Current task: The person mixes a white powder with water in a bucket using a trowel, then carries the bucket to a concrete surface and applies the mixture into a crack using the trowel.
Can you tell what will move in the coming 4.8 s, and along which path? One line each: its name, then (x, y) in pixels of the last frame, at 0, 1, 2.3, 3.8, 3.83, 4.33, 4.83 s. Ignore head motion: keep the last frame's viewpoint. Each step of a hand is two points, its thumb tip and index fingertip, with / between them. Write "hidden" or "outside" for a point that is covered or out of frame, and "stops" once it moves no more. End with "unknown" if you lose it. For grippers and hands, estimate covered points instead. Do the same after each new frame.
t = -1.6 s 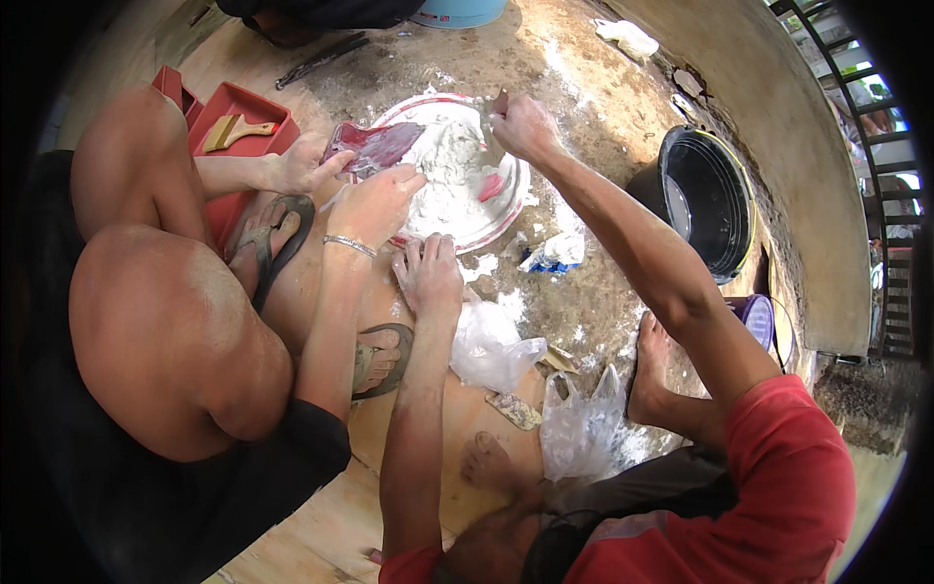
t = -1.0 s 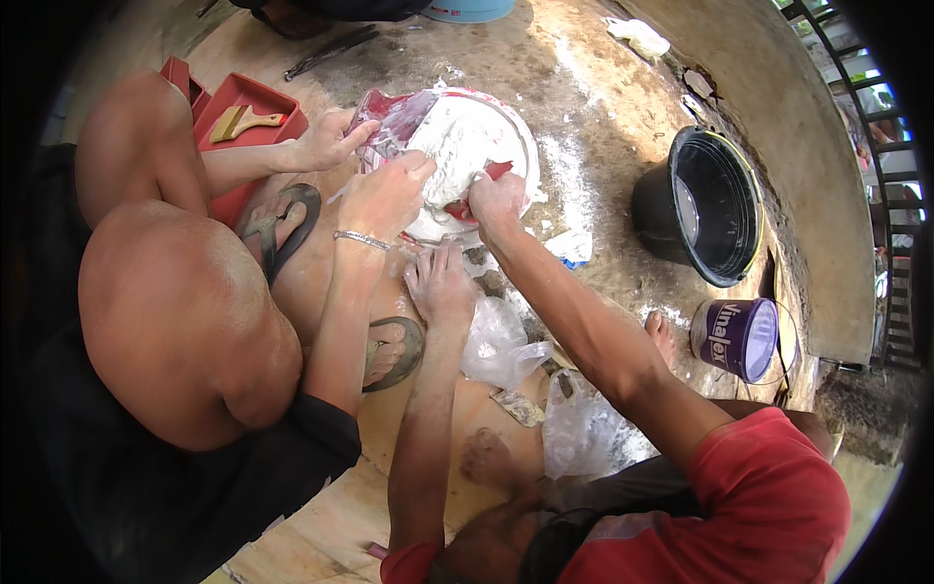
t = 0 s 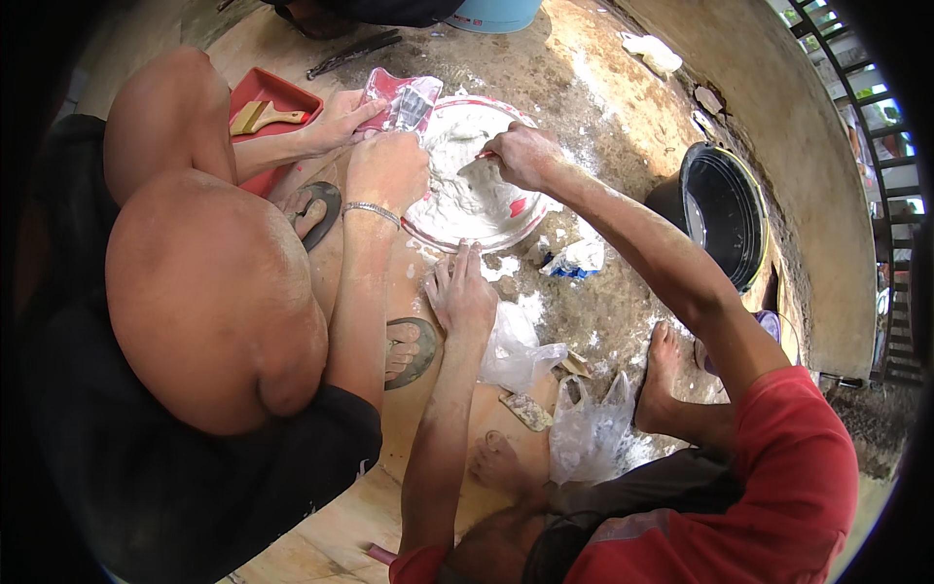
red plastic putty scraper: (482, 169) (464, 114) (475, 137) (488, 156) (479, 173) (474, 165) (469, 151)
left hand: (475, 281)/(472, 249) (485, 285)/(482, 246) (488, 291)/(475, 257) (483, 299)/(468, 258) (482, 297)/(468, 257) (478, 294)/(464, 256) (475, 293)/(463, 253)
right hand: (499, 160)/(488, 155) (457, 114)/(447, 110) (477, 153)/(477, 144) (489, 181)/(489, 176) (486, 187)/(486, 181) (485, 163)/(485, 157) (474, 160)/(476, 157)

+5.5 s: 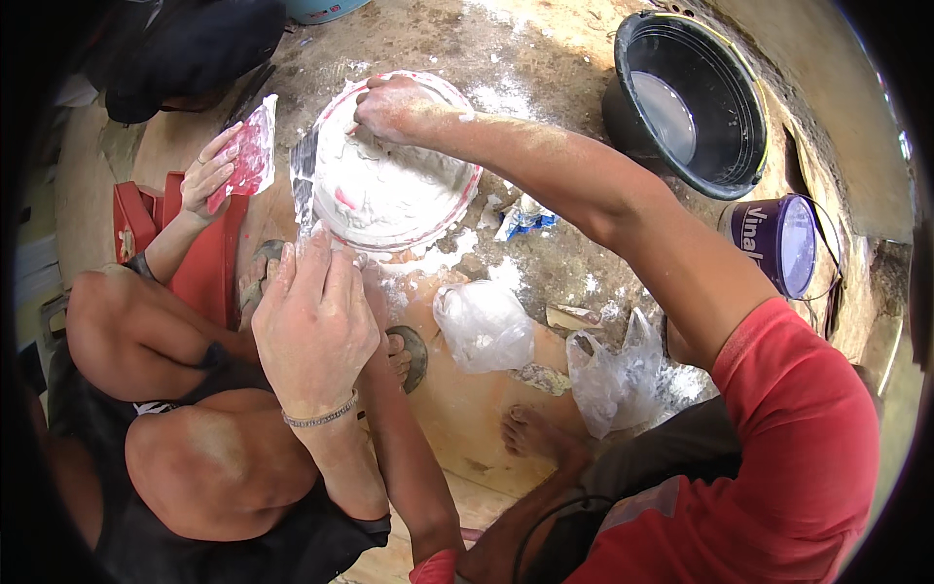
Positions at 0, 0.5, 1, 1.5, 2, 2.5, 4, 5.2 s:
round red-rimmed lid with white paste: (394, 164) (394, 164) (399, 173) (400, 173) (417, 185) (422, 197) hidden hidden
red plastic putty scraper: (362, 131) (350, 176) (405, 132) (454, 120) (491, 108) (584, 196) outside (811, 542)
left hand: (359, 265)/(347, 257) (323, 228)/(309, 220) (349, 242)/(349, 239) (380, 239)/(375, 233) (393, 269)/(387, 261) (382, 290)/(376, 264) unknown
right hand: (375, 141)/(376, 130) (366, 175)/(368, 167) (425, 134)/(415, 122) (474, 119)/(472, 107) (524, 127)/(499, 111) (633, 223)/(588, 209) outside (810, 548)/(809, 544)

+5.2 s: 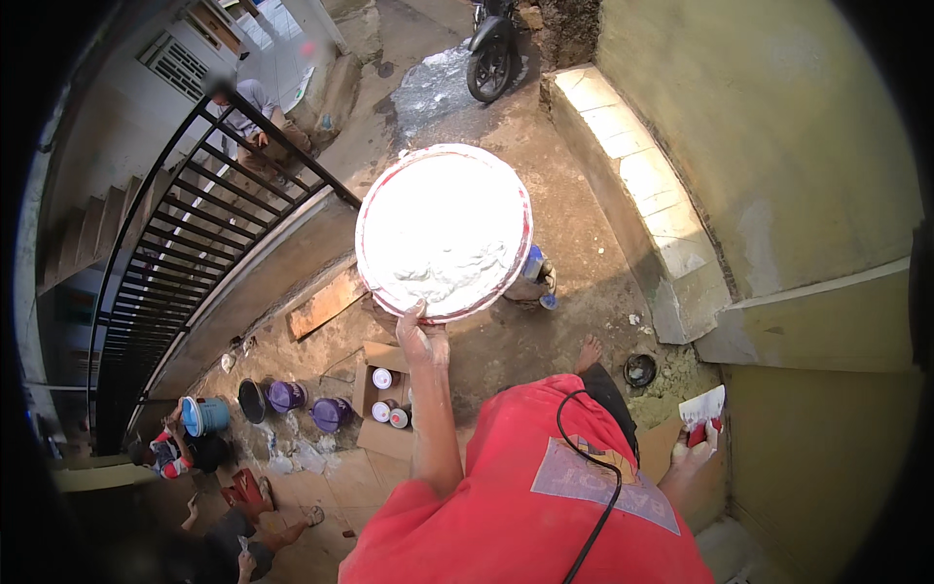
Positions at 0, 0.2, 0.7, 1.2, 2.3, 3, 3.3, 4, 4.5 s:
round red-rimmed lid with white paste: (444, 234) (458, 205) (439, 126) (390, 108) (289, 145) (310, 242) (316, 252) stops
red plastic putty scraper: (703, 415) (721, 270) (656, 118) (516, 21) (292, 75) (288, 192) (301, 210) (308, 262) (313, 261)
left hand: (416, 306)/(411, 290) (445, 275)/(434, 264) (455, 166)/(447, 167) (420, 119)/(411, 131) (315, 143)/(315, 147) (328, 236)/(330, 240) (332, 247)/(335, 252) (396, 197)/(405, 196) (395, 209)/(399, 210)
right hand: (710, 423)/(713, 415) (734, 276)/(732, 268) (666, 113)/(664, 114) (524, 15)/(522, 17) (292, 70)/(292, 73) (286, 188)/(286, 191) (299, 207)/(299, 209) (308, 258)/(308, 263) (313, 258)/(313, 261)

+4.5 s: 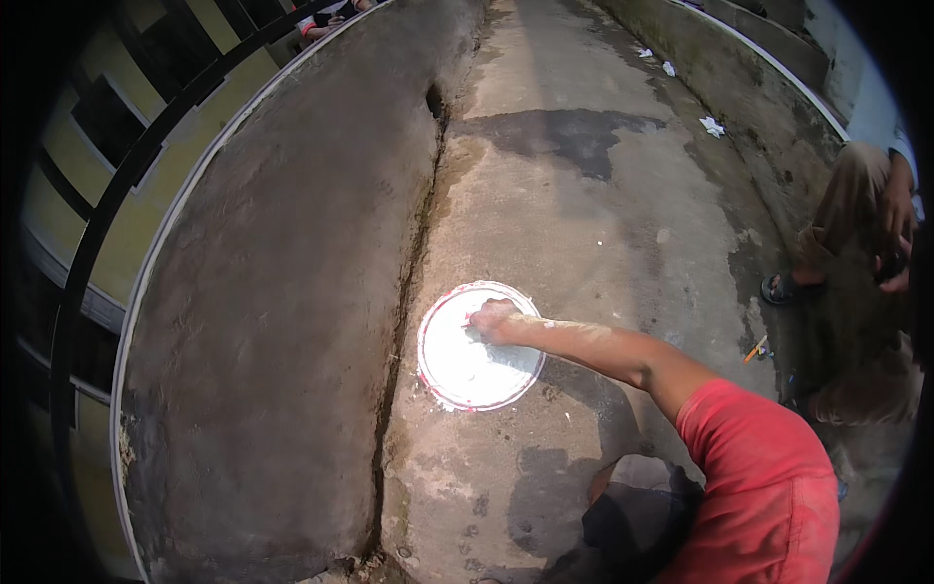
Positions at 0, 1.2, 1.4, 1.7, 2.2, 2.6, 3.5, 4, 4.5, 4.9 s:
red plastic putty scraper: (473, 324) (518, 308) (498, 331) (489, 323) (502, 312) (514, 314) (358, 310) (221, 430) (182, 433) (169, 437)
left hand: (441, 567)/(428, 571) outside outside outside outside outside outside outside outside outside
right hand: (475, 329)/(480, 322) (521, 296)/(520, 299) (513, 326)/(505, 323) (508, 314)/(498, 307) (511, 308)/(512, 307) (509, 306)/(509, 308) (371, 327)/(358, 309) (246, 439)/(235, 412) (214, 463)/(187, 435) (212, 460)/(173, 444)

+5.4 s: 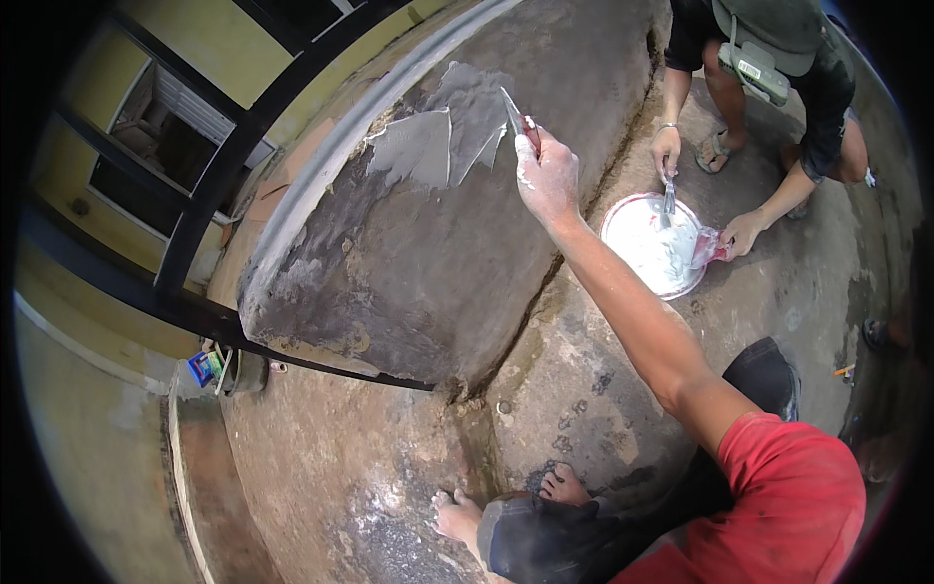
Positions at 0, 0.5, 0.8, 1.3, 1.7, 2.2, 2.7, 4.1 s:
red plastic putty scraper: (521, 123) (402, 242) (396, 148) (554, 137) (673, 250) (682, 273) (680, 269) (451, 122)
right hand: (519, 142)/(520, 135) (432, 267)/(412, 227) (422, 188)/(400, 150) (571, 172)/(568, 149) (678, 259)/(688, 255) (682, 269)/(680, 272) (685, 266)/(681, 261) (461, 157)/(454, 124)

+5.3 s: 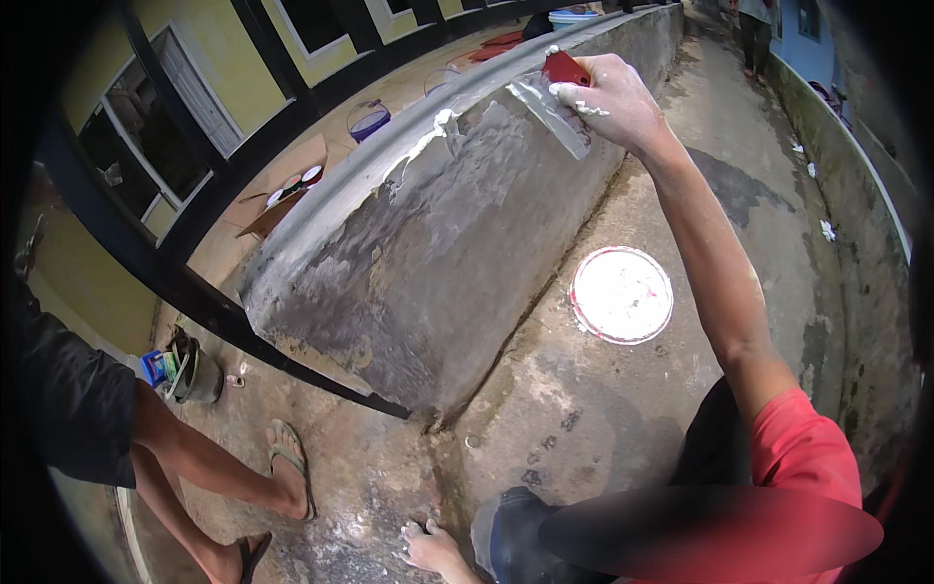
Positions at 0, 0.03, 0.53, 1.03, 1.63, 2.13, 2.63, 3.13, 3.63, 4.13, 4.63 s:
red plastic putty scraper: (555, 95) (541, 80) (430, 101) (431, 112) (519, 140) (533, 162) (447, 162) (409, 279) (422, 314) (378, 343) (408, 346)
right hand: (562, 91)/(561, 90) (550, 81)/(552, 78) (396, 96)/(405, 89) (438, 76)/(438, 85) (526, 163)/(526, 144) (526, 186)/(527, 174) (453, 197)/(455, 167) (416, 309)/(414, 276) (437, 346)/(433, 315) (389, 380)/(382, 345) (410, 388)/(408, 351)

